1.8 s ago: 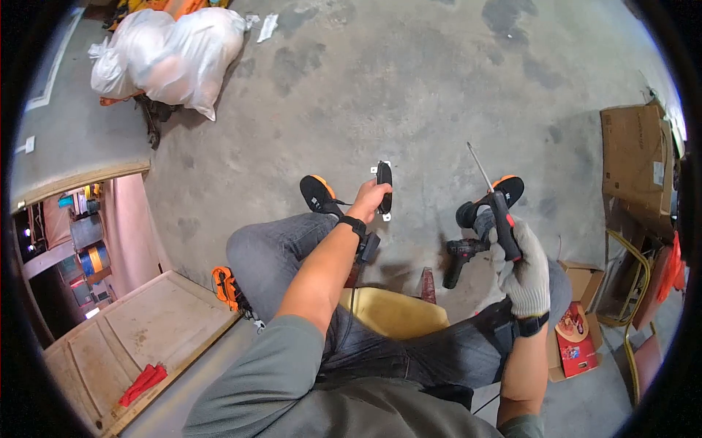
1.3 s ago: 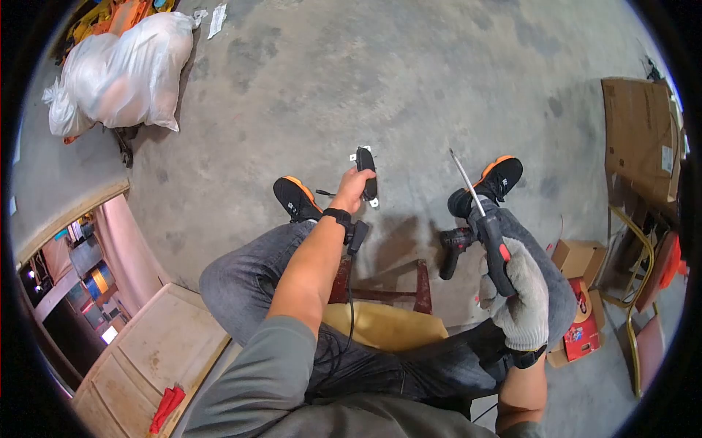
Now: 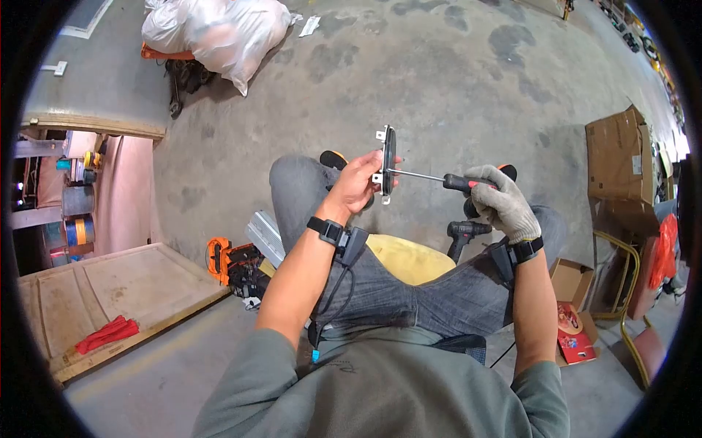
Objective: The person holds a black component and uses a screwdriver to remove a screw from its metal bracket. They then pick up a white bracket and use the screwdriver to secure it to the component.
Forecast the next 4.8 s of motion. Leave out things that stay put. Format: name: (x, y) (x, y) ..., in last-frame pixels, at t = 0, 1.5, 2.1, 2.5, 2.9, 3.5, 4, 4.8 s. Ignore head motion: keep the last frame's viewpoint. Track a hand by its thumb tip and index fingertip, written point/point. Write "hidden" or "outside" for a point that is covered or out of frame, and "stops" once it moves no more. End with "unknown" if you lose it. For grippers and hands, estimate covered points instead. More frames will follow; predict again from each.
left hand: (377, 152)/(394, 157) (386, 150)/(398, 153) (387, 152)/(398, 152) (386, 152)/(398, 151) (387, 151)/(398, 152) (388, 156)/(397, 154) stops
right hand: (475, 188)/(468, 176) (478, 186)/(471, 181) (479, 184)/(474, 186) (479, 185)/(475, 187) (479, 184)/(474, 187) (483, 183)/(474, 186) (486, 175)/(473, 176) (485, 175)/(476, 173)

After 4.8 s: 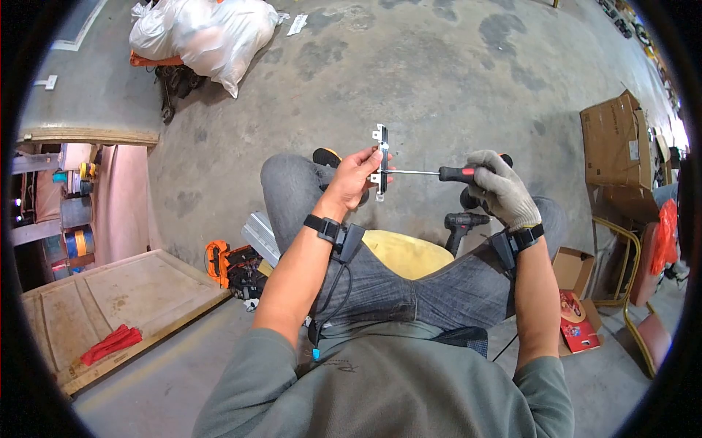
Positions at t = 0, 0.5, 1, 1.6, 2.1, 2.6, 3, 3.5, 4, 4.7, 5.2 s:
black component with metal bracket: (383, 161) (385, 163) (384, 168) (384, 163) (385, 163) (386, 164) (386, 163) (386, 164) (386, 165) (400, 173) (400, 178)
red and black screwdriver: (445, 174) (447, 172) (445, 180) (446, 176) (448, 174) (448, 174) (447, 175) (449, 174) (449, 175) (439, 161) (415, 168)
left hand: (380, 152)/(390, 153) (381, 152)/(390, 155) (380, 157)/(390, 159) (382, 154)/(390, 154) (381, 153)/(391, 155) (383, 155)/(390, 156) (382, 154)/(390, 155) (384, 157)/(391, 156) (384, 155)/(391, 156) (399, 159)/(404, 171) (402, 160)/(408, 171)
right hand: (478, 166)/(468, 164) (483, 158)/(469, 163) (478, 168)/(467, 170) (477, 170)/(468, 165) (479, 171)/(472, 160) (479, 168)/(470, 158) (480, 164)/(468, 161) (481, 168)/(470, 164) (479, 174)/(471, 162) (420, 182)/(429, 171) (410, 182)/(414, 168)

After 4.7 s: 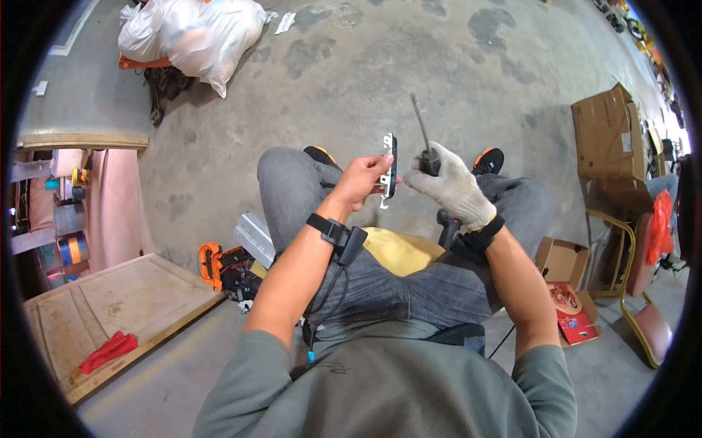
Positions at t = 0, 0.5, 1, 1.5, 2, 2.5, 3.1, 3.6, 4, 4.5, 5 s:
black component with metal bracket: (391, 169) (390, 174) (393, 178) (394, 183) (399, 177) (400, 172) (397, 179) (399, 175) (395, 177) (396, 175) (362, 160)
red and black screwdriver: (430, 155) (405, 164) (402, 168) (402, 170) (414, 159) (423, 160) (408, 177) (409, 170) (403, 176) (403, 182) (436, 128)
left hand: (389, 155)/(395, 167) (393, 156)/(398, 167) (395, 163)/(401, 172) (394, 176)/(406, 173) (401, 172)/(407, 170) (399, 172)/(409, 164) (400, 180)/(406, 172) (403, 180)/(408, 163) (397, 183)/(405, 167) (396, 178)/(403, 168) (355, 157)/(366, 152)
right hand: (411, 178)/(420, 166) (401, 178)/(405, 163) (401, 181)/(407, 168) (400, 185)/(407, 173) (406, 180)/(412, 165) (412, 180)/(419, 170) (407, 190)/(411, 176) (407, 186)/(411, 170) (405, 187)/(410, 169) (410, 192)/(412, 178) (425, 142)/(431, 144)

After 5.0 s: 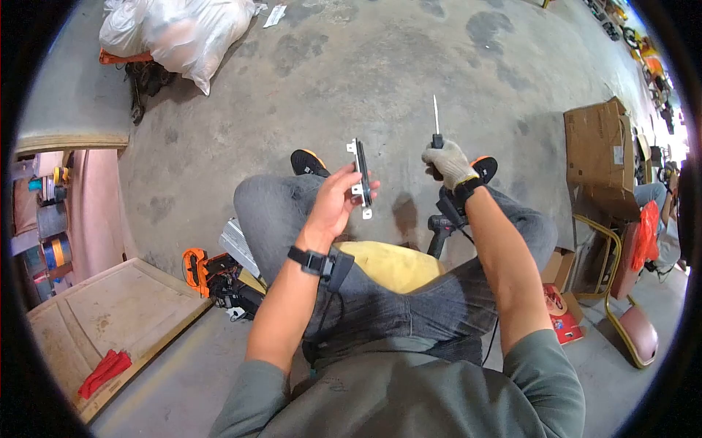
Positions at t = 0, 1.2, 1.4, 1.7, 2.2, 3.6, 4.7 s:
red and black screwdriver: (437, 140) (453, 128) (457, 155) (453, 184) (437, 202) (425, 209) (424, 205)
left hand: (355, 174)/(366, 167) (357, 165)/(370, 159) (361, 163)/(378, 163) (359, 159)/(384, 169) (352, 160)/(367, 157) (354, 160)/(359, 151) (355, 164)/(356, 153)
right hand: (425, 155)/(430, 156) (441, 131)/(442, 135) (457, 172)/(451, 167) (466, 207)/(462, 181) (462, 210)/(455, 195) (453, 208)/(442, 208) (460, 201)/(452, 197)

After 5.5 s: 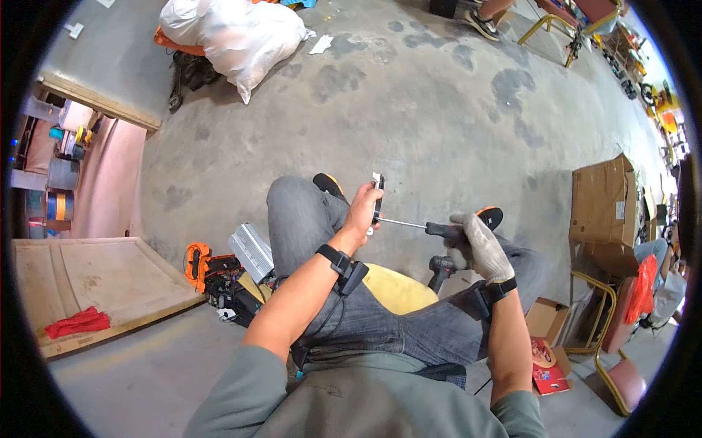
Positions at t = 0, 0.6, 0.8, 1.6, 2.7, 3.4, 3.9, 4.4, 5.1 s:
black component with metal bracket: (378, 200) (377, 202) (377, 202) (377, 203) (380, 208) (385, 198) (390, 201) (386, 212) (384, 203)
red and black screwdriver: (433, 229) (434, 227) (432, 229) (431, 233) (415, 215) (379, 225) (374, 226) (433, 202) (445, 190)
left hand: (378, 190)/(378, 184) (378, 190)/(377, 184) (378, 189)/(379, 185) (378, 191)/(378, 185) (382, 191)/(382, 199) (387, 200)/(393, 209) (392, 203)/(399, 209) (388, 197)/(396, 207) (375, 192)/(389, 198)
right hand: (464, 222)/(454, 220) (463, 231)/(459, 218) (461, 228)/(455, 224) (463, 218)/(453, 229) (403, 230)/(411, 223) (385, 234)/(385, 219) (383, 236)/(388, 218) (422, 209)/(428, 201) (431, 196)/(434, 200)

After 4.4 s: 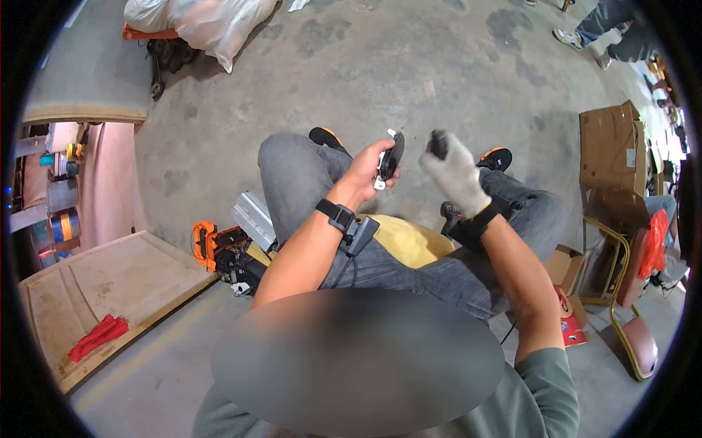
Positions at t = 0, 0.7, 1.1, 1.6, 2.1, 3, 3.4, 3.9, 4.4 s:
black component with metal bracket: (389, 158) (386, 148) (386, 142) (396, 149) (424, 158) (383, 140) (383, 141) (387, 141) (390, 134)
red and black screwdriver: (439, 142) (449, 132) (448, 130) (455, 114) (469, 152) (446, 165) (482, 140) (459, 143) (457, 141)
left hand: (390, 141)/(400, 152) (374, 137)/(391, 143) (376, 134)/(391, 139) (388, 134)/(404, 142) (384, 123)/(420, 139) (385, 133)/(399, 125) (391, 136)/(395, 127) (397, 145)/(391, 120) (401, 147)/(389, 117)
right hand: (427, 151)/(433, 142) (435, 139)/(439, 142) (433, 137)/(435, 140) (445, 118)/(446, 127) (455, 163)/(445, 157) (435, 181)/(430, 172) (493, 162)/(488, 146) (487, 152)/(481, 140) (480, 152)/(476, 140)

